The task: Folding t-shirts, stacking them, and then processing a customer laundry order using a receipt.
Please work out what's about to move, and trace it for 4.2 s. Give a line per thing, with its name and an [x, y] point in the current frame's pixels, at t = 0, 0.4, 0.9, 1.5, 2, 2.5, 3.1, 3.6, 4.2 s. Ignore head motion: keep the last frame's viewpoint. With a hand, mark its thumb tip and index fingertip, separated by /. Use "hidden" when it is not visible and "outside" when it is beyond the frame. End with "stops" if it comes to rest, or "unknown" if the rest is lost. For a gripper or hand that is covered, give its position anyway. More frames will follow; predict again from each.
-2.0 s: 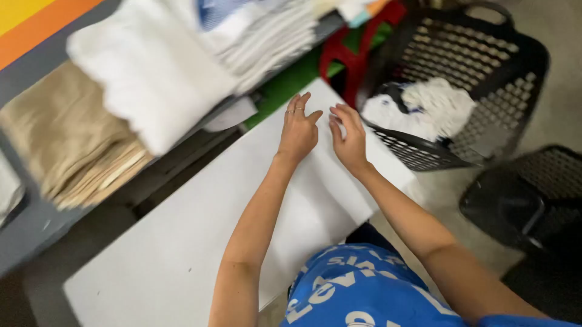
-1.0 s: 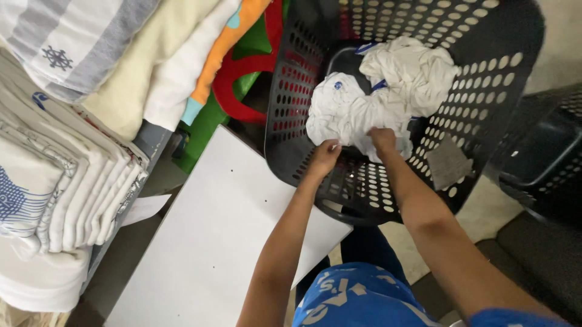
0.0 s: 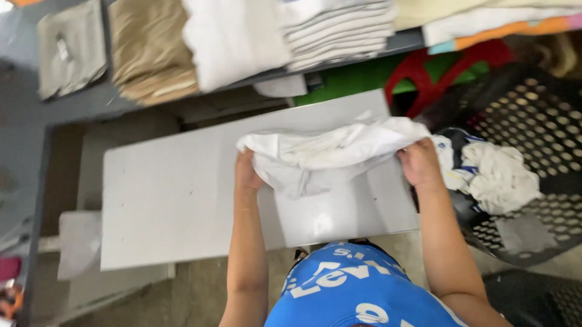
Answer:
white t-shirt with face print: [327, 153] [240, 174] [215, 176] [243, 176] [239, 188] [233, 209] [231, 215] [255, 224] [187, 235]
left hand: [252, 144]/[259, 136] [144, 185]/[155, 169] [109, 184]/[118, 170] [297, 189]/[284, 176] [243, 174]/[247, 168] [249, 250]/[254, 241] [269, 229]/[269, 217] [211, 265]/[208, 263] [70, 274]/[46, 256]
right hand: [401, 138]/[401, 127] [337, 143]/[332, 133] [341, 125]/[335, 116] [306, 197]/[307, 182] [274, 196]/[269, 189] [225, 233]/[215, 224] [292, 220]/[282, 207] [251, 230]/[246, 217] [244, 225]/[244, 211]

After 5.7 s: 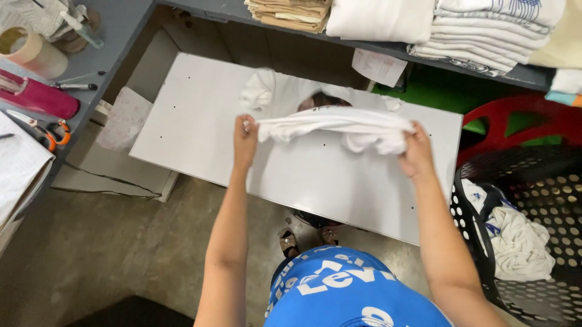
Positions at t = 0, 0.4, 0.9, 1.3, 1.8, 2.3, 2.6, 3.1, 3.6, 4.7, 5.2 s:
white t-shirt with face print: [327, 120] [333, 146] [330, 144] [303, 147] [203, 271] [173, 287] [169, 279] [148, 291] outside [250, 225] [348, 143]
left hand: [258, 126]/[255, 122] [278, 143]/[265, 135] [290, 168]/[286, 165] [234, 224]/[231, 219] outside outside outside outside outside [156, 238]/[161, 217] [226, 133]/[240, 123]
right hand: [403, 132]/[405, 120] [399, 150]/[408, 148] [376, 165]/[377, 160] [335, 172]/[330, 169] [265, 226]/[260, 219] [231, 220]/[228, 217] [248, 206]/[244, 202] [200, 214]/[194, 206] [241, 277]/[232, 278] [332, 189]/[287, 198] [485, 77]/[475, 71]

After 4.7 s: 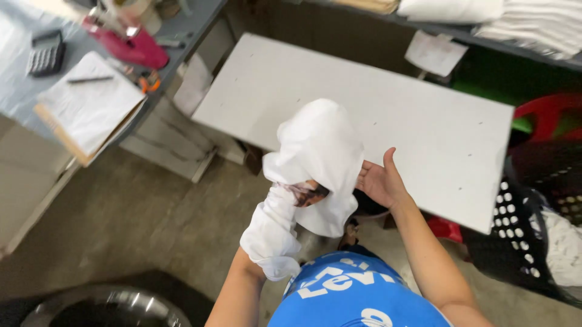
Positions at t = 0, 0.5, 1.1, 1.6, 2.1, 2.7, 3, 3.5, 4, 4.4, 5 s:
white t-shirt with face print: [309, 177] [405, 115] [395, 141] [394, 147] [445, 39] [381, 108] [401, 88] [392, 90] [377, 106] [371, 114] [371, 118]
left hand: [227, 176]/[232, 160] [297, 93]/[307, 88] [285, 112]/[293, 121] [296, 102]/[294, 104] outside [288, 96]/[290, 100] [300, 53]/[302, 53] [281, 70]/[278, 77] [276, 101]/[268, 104] [266, 117]/[259, 121] [351, 123]/[350, 117]
right hand: [394, 146]/[345, 158] [541, 63]/[530, 58] [491, 140]/[496, 144] [522, 129]/[520, 128] outside [463, 158]/[459, 161] [530, 106]/[518, 107] [509, 135]/[509, 134] [472, 163]/[474, 170] [469, 185]/[478, 191] [458, 157]/[460, 152]

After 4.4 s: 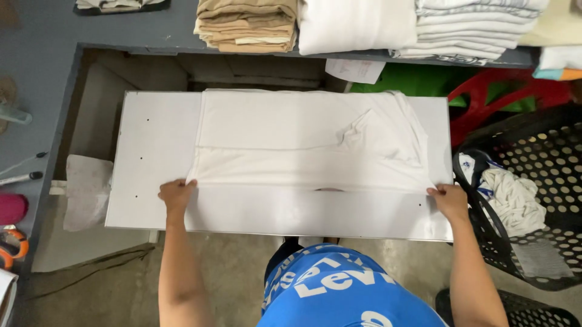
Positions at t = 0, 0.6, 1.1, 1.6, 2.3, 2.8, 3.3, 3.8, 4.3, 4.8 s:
white t-shirt with face print: [311, 143] [312, 152] [309, 150] [311, 151] [301, 162] [301, 157] [303, 175] [305, 185] stops
left hand: [197, 183]/[191, 188] [294, 165]/[290, 160] [351, 163]/[344, 152] [296, 169]/[305, 161] [231, 129]/[219, 117] [204, 109]/[206, 100] [192, 166]/[198, 157] [185, 191]/[192, 185] [344, 175]/[342, 170] [353, 175]/[346, 171]
right hand: [428, 189]/[438, 189] [413, 175]/[413, 169] [386, 145]/[386, 142] [409, 171]/[409, 163] [380, 135]/[386, 118] [382, 97]/[390, 100] [409, 166]/[412, 158] [405, 197]/[406, 191] [417, 171]/[420, 170] [397, 179]/[405, 180]

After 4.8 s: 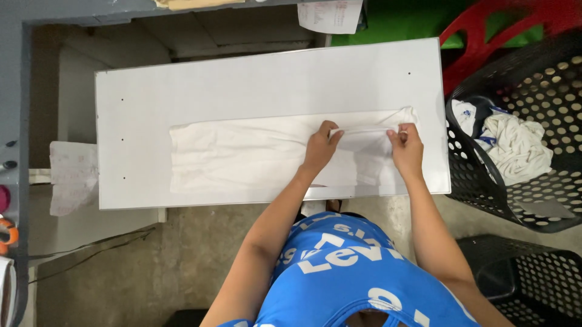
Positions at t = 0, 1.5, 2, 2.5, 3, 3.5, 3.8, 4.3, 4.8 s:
white t-shirt with face print: [293, 152] [319, 153] [358, 150] [358, 141] [340, 133] [339, 139] [349, 144] outside outside
left hand: [342, 133]/[334, 130] [286, 149]/[269, 114] [306, 147]/[285, 139] [366, 127]/[365, 113] [340, 202]/[359, 183] [318, 118]/[311, 108] [326, 116]/[332, 107] outside outside
right hand: [388, 132]/[397, 133] [395, 135]/[371, 134] [410, 140]/[409, 131] [401, 117]/[375, 127] [392, 113]/[371, 120] [365, 118]/[375, 115] [381, 132]/[379, 114] outside outside

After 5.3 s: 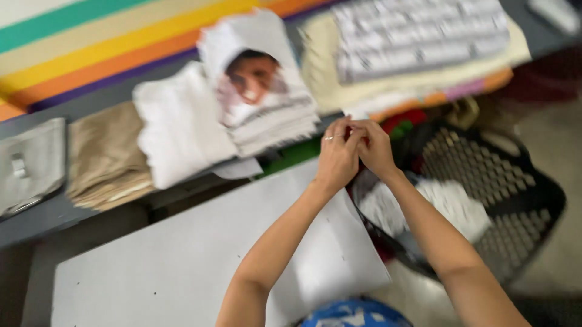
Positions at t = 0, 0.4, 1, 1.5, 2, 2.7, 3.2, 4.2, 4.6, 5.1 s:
white t-shirt with small blue logo: [382, 207] [398, 194] [400, 204] [405, 196] [320, 190] [286, 240] [266, 257] outside outside outside
left hand: [353, 145]/[358, 126] [412, 218]/[412, 209] [411, 219]/[409, 214] [399, 194]/[377, 184] [227, 186]/[214, 178] [224, 274]/[219, 270] [231, 276]/[238, 281] outside outside outside
right hand: [356, 134]/[354, 123] [431, 240]/[432, 237] [395, 224]/[408, 224] [434, 185]/[425, 176] [403, 172]/[394, 138] [298, 229]/[311, 211] [273, 269]/[268, 255] outside outside outside

